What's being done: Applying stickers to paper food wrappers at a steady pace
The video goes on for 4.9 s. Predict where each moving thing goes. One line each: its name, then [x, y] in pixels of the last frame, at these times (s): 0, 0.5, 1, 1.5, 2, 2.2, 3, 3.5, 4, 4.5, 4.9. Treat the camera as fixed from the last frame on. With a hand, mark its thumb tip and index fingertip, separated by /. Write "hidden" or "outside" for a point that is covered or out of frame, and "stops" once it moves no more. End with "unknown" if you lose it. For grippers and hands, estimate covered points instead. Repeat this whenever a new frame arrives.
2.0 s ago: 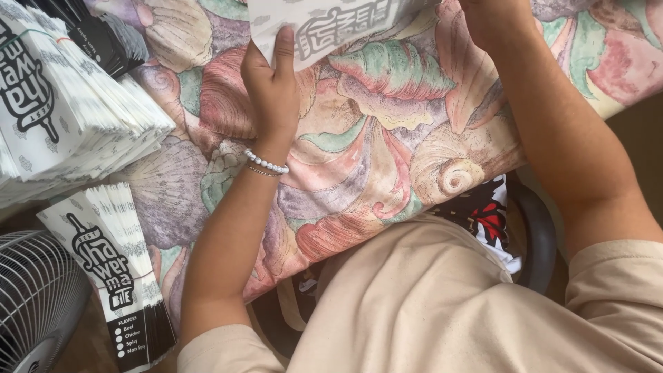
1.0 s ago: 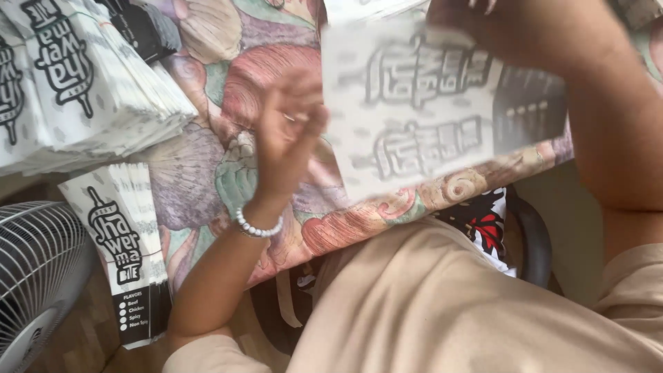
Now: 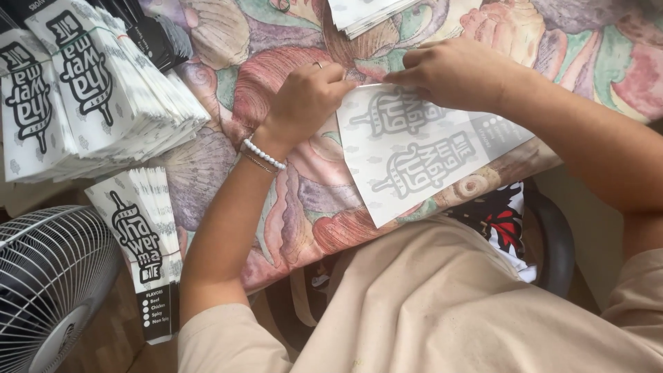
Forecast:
left hand: [356, 86]/[340, 89] [358, 93]/[348, 98] [348, 86]/[358, 78] [351, 114]/[371, 86] [351, 113]/[387, 84] [356, 110]/[390, 85] [374, 114]/[394, 83] [388, 97]/[412, 73] [400, 108]/[437, 75] [397, 104]/[445, 75] [398, 105]/[446, 76]
right hand: [414, 86]/[386, 80] [416, 82]/[376, 86] [414, 86]/[372, 86] [487, 66]/[449, 73] [482, 76]/[426, 80] [481, 73]/[425, 79] [535, 54]/[530, 57] [500, 74]/[475, 65] [502, 78]/[477, 80] [507, 76]/[492, 90] [513, 79]/[470, 79]

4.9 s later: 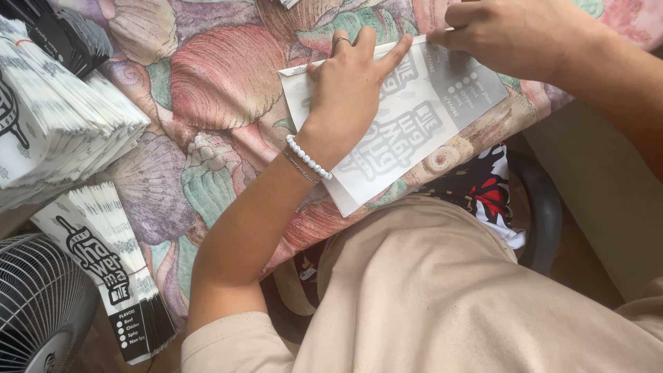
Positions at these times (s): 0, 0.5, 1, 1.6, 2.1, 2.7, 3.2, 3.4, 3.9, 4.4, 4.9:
printed shawarma paper wrapper: [396, 114] [396, 107] [386, 108] [385, 110] [388, 115] outside outside [388, 9] [401, 47] [362, 66] [407, 62]
left hand: [357, 78]/[406, 37] [363, 78]/[401, 34] [342, 69]/[370, 44] [367, 75]/[358, 58] [373, 64]/[360, 55] [332, 50]/[315, 37] [337, 63]/[322, 34] [284, 107]/[295, 62] [321, 46]/[303, 5] [294, 49]/[295, 39] [319, 100]/[324, 94]
right hand: [483, 30]/[435, 36] [524, 9]/[505, 12] [458, 38]/[444, 29] [452, 33]/[444, 44] outside [467, 3]/outside outside outside outside unknown

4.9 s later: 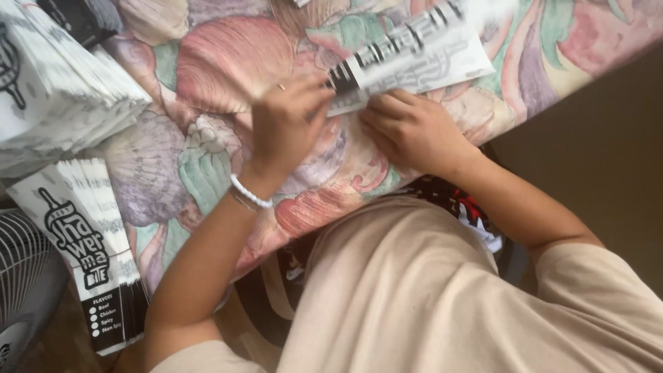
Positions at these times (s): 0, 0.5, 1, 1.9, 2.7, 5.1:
left hand: [325, 90]/[331, 84] [331, 109]/[334, 102] [321, 109]/[332, 100] [329, 110]/[333, 102] [330, 107]/[336, 103] [332, 120]/[376, 91]
right hand: [362, 127]/[359, 115] [364, 113]/[356, 106] [368, 106]/[365, 99] [417, 86]/[412, 84] [406, 86]/[403, 85] unknown

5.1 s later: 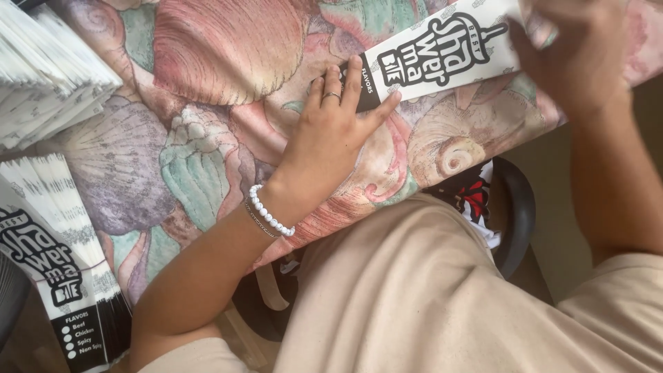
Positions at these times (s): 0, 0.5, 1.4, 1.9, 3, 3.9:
printed shawarma paper wrapper: [430, 54] [439, 52] [436, 47] [435, 50] [609, 44] outside
left hand: [346, 123]/[401, 93] [328, 109]/[375, 87] [339, 120]/[399, 89] [374, 72]/[364, 43] [491, 56]/[472, 48] outside

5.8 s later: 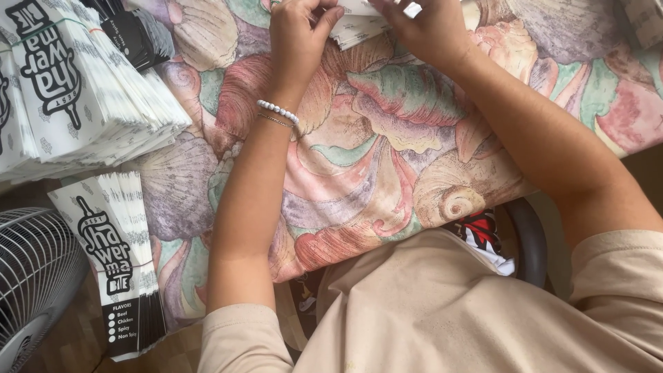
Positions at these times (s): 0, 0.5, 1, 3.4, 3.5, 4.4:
printed shawarma paper wrapper: [373, 8] [359, 5] outside outside outside [362, 58]
left hand: [345, 7]/[338, 10] [347, 21]/[321, 7] [324, 22]/[329, 38] outside outside [300, 91]/[265, 68]

